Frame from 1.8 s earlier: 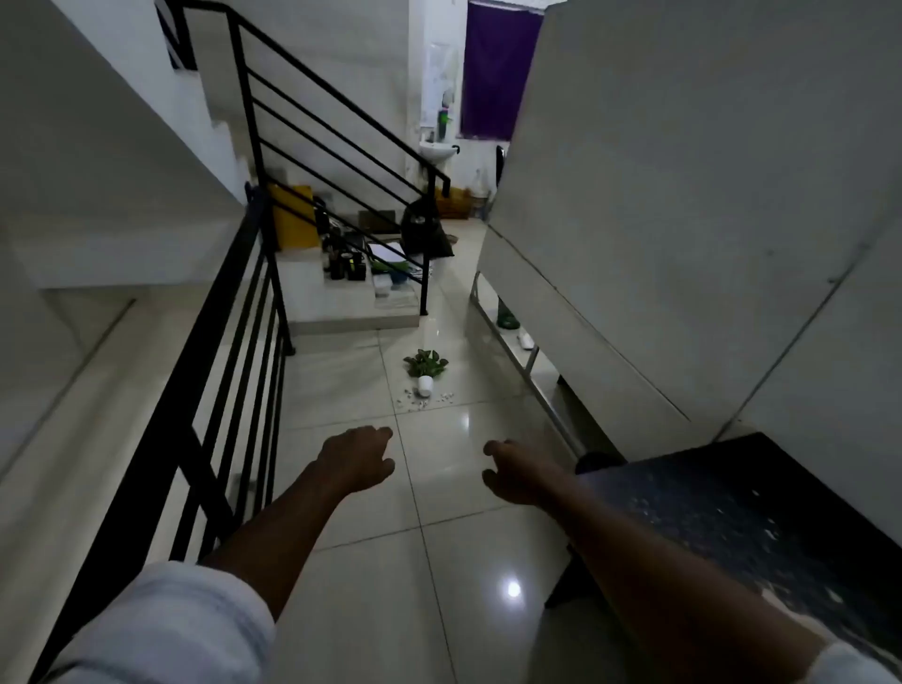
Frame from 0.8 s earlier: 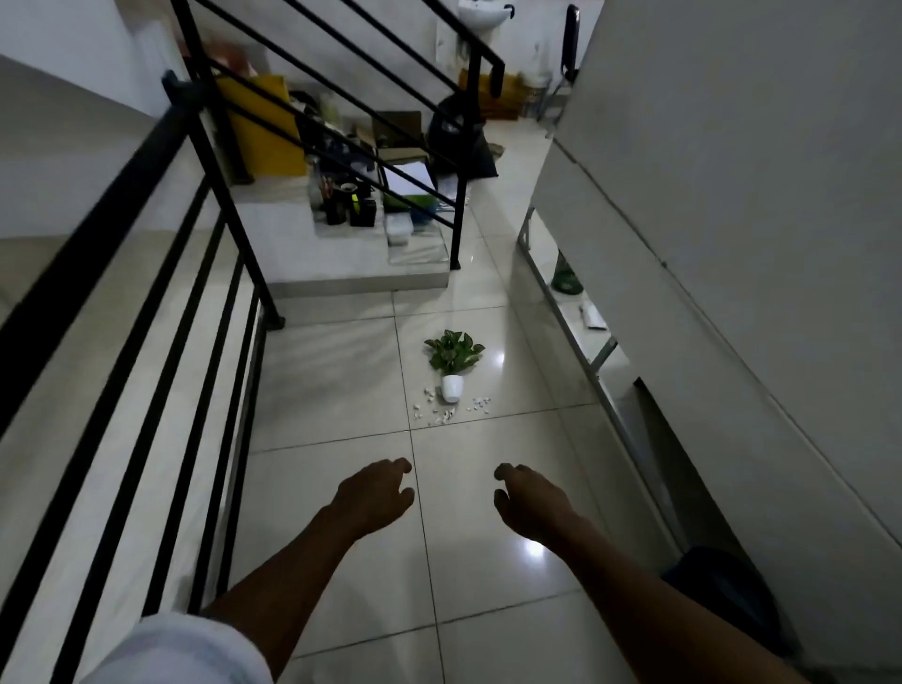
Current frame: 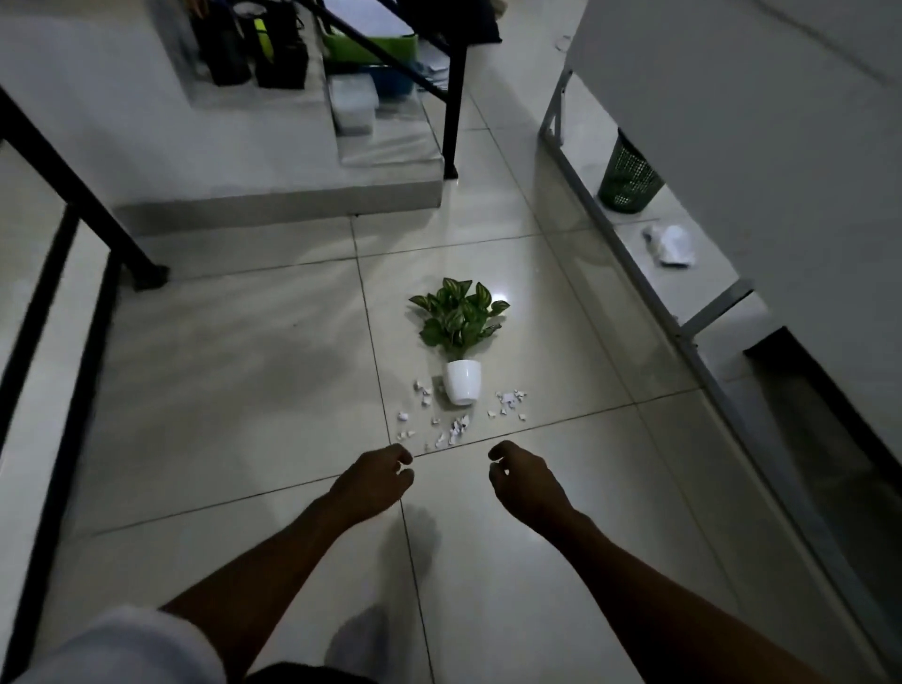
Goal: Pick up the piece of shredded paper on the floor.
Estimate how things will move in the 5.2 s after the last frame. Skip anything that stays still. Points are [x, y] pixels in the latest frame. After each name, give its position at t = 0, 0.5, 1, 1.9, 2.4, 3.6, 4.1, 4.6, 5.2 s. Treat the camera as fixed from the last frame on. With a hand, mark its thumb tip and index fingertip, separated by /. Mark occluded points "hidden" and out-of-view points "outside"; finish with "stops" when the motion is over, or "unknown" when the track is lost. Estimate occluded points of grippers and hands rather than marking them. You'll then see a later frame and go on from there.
bunch of white paper scraps: [458, 422] [458, 422] [458, 422] [432, 447] [432, 449] [409, 445] [389, 454] stops
left hand: [412, 473]/[409, 467] [424, 440]/[424, 430] [420, 420]/[430, 415] [431, 431]/[441, 430] [431, 431]/[439, 429] [406, 421]/[421, 425] [386, 432]/[397, 435] [394, 438]/[408, 439] [393, 441]/[407, 439]
right hand: [494, 466]/[492, 457] [483, 442]/[480, 436] [456, 423]/[462, 421] [465, 423]/[464, 418] [470, 427]/[467, 420] [415, 429]/[411, 424] [422, 459]/[421, 450] [421, 445]/[409, 440] [392, 450]/[388, 445]

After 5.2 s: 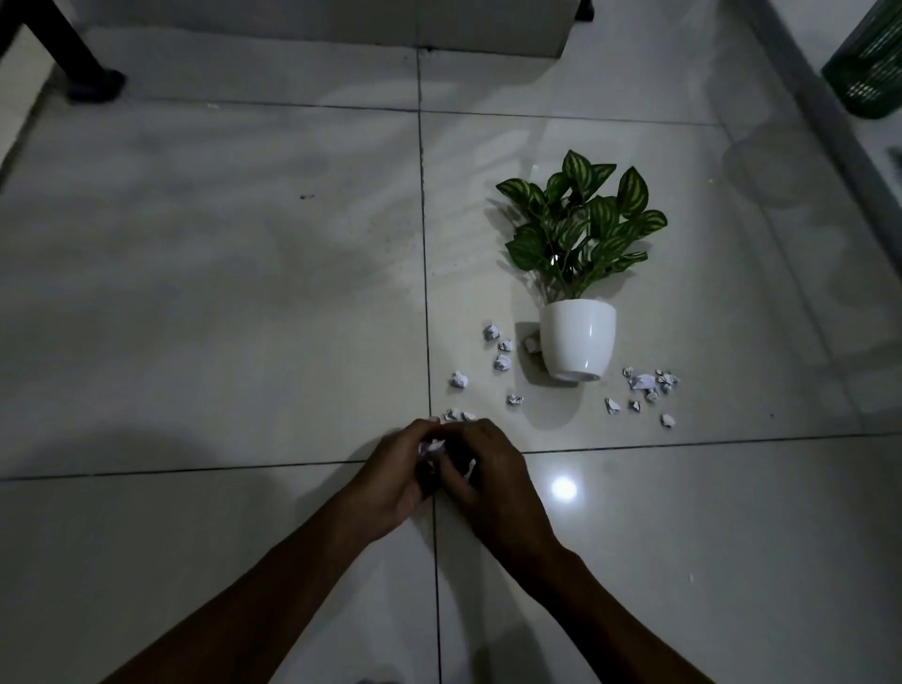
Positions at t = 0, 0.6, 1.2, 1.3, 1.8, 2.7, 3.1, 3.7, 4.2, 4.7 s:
bunch of white paper scraps: [433, 450] [420, 439] [420, 420] [424, 417] [450, 403] [450, 409] [450, 408] [439, 389] [439, 397] [450, 412]
left hand: [440, 423]/[467, 424] [423, 416]/[440, 421] [423, 388]/[438, 401] [430, 392]/[445, 401] [457, 371]/[470, 384] [457, 375]/[470, 392] [452, 379]/[467, 389] [439, 363]/[463, 363] [449, 371]/[463, 373] [455, 381]/[465, 389]
right hand: [439, 447]/[433, 434] [468, 420]/[456, 404] [468, 401]/[459, 395] [473, 394]/[461, 381] [520, 355]/[510, 338] [503, 359]/[503, 335] [508, 365]/[501, 352] [446, 375]/[433, 360] [507, 341]/[487, 309] [518, 403]/[505, 385]

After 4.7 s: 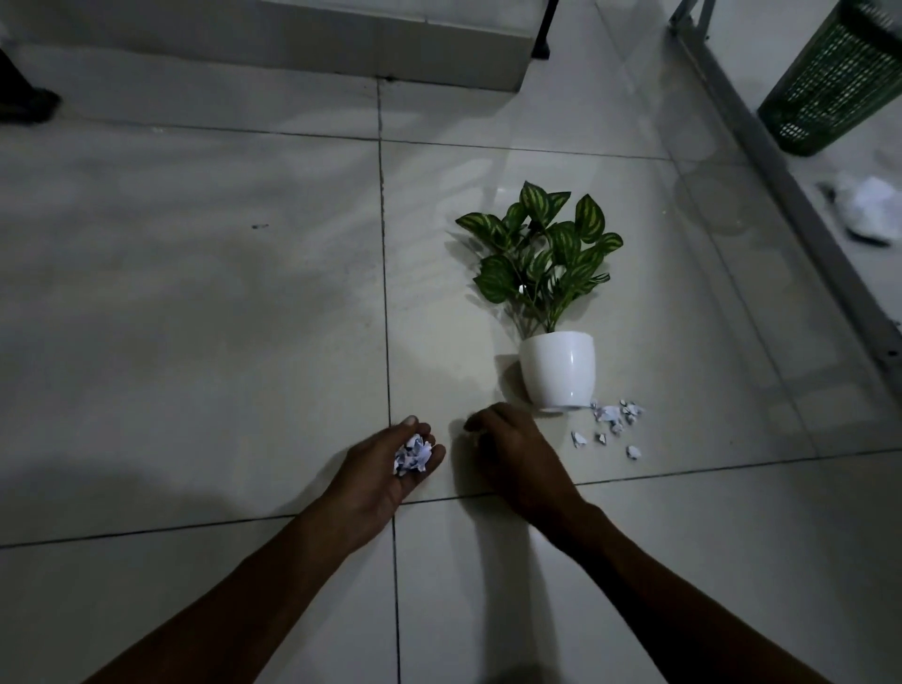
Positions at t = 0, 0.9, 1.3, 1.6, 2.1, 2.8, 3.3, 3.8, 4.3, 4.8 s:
bunch of white paper scraps: [411, 456] [452, 465] [478, 464] [496, 480] [514, 480] [512, 486] [516, 487] [516, 475] [507, 481] [495, 480]
left hand: [417, 422]/[427, 431] [481, 431]/[495, 447] [518, 436]/[535, 451] [543, 450]/[558, 467] [567, 443]/[592, 459] [563, 453]/[579, 470] [567, 452]/[591, 462] [567, 444]/[581, 458] [562, 449]/[576, 459] [539, 454]/[561, 458]
right hand: [483, 442]/[470, 424] [489, 476]/[478, 439] [610, 463]/[594, 435] [639, 472]/[627, 456] [607, 448]/[596, 437] [637, 443]/[626, 441] [591, 463]/[587, 452] [637, 445]/[613, 429] [579, 456]/[577, 422] [595, 459]/[585, 458]

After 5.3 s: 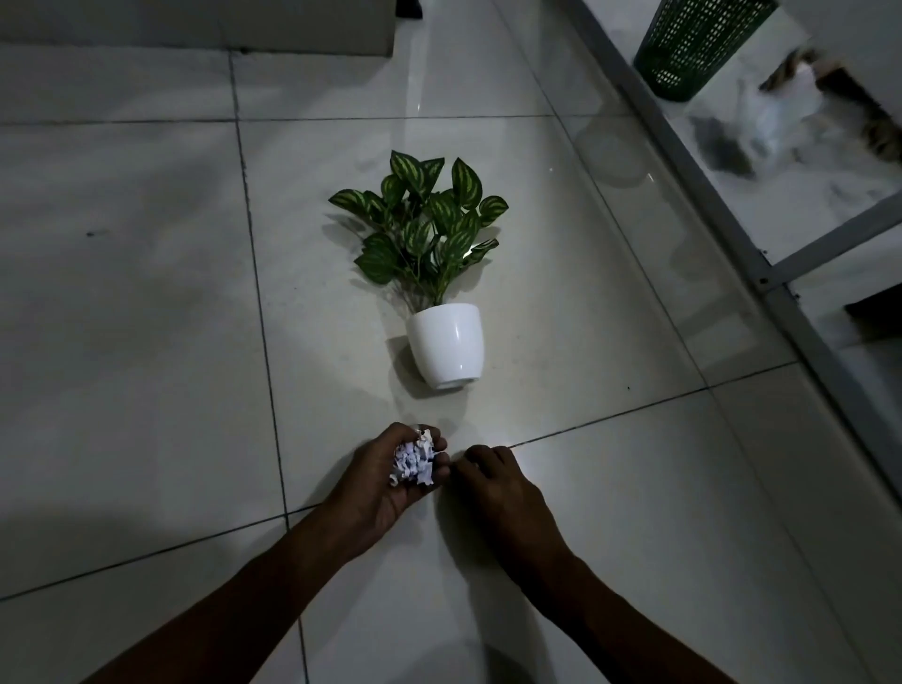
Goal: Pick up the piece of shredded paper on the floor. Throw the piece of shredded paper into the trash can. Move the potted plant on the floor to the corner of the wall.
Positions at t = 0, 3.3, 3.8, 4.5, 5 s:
bunch of white paper scraps: [413, 460] outside hidden hidden hidden
right hand: [469, 495]/[454, 468] outside outside [496, 350]/[490, 346] [437, 316]/[446, 333]

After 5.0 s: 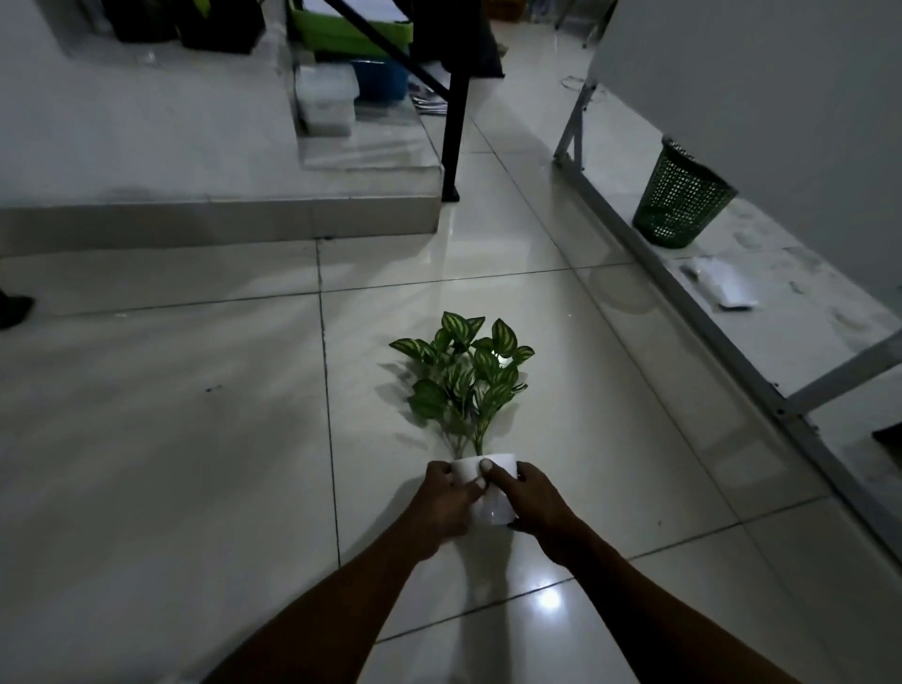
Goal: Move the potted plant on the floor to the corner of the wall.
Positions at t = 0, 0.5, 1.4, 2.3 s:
leafy plant in a white pot: [471, 415] [434, 303] [154, 256] [123, 195]
left hand: [488, 472]/[459, 467] [440, 448]/[427, 407] [154, 354]/[127, 316] [139, 275]/[103, 253]
right hand: [483, 457]/[490, 468] [435, 426]/[451, 391] [141, 341]/[164, 313] [122, 257]/[119, 235]

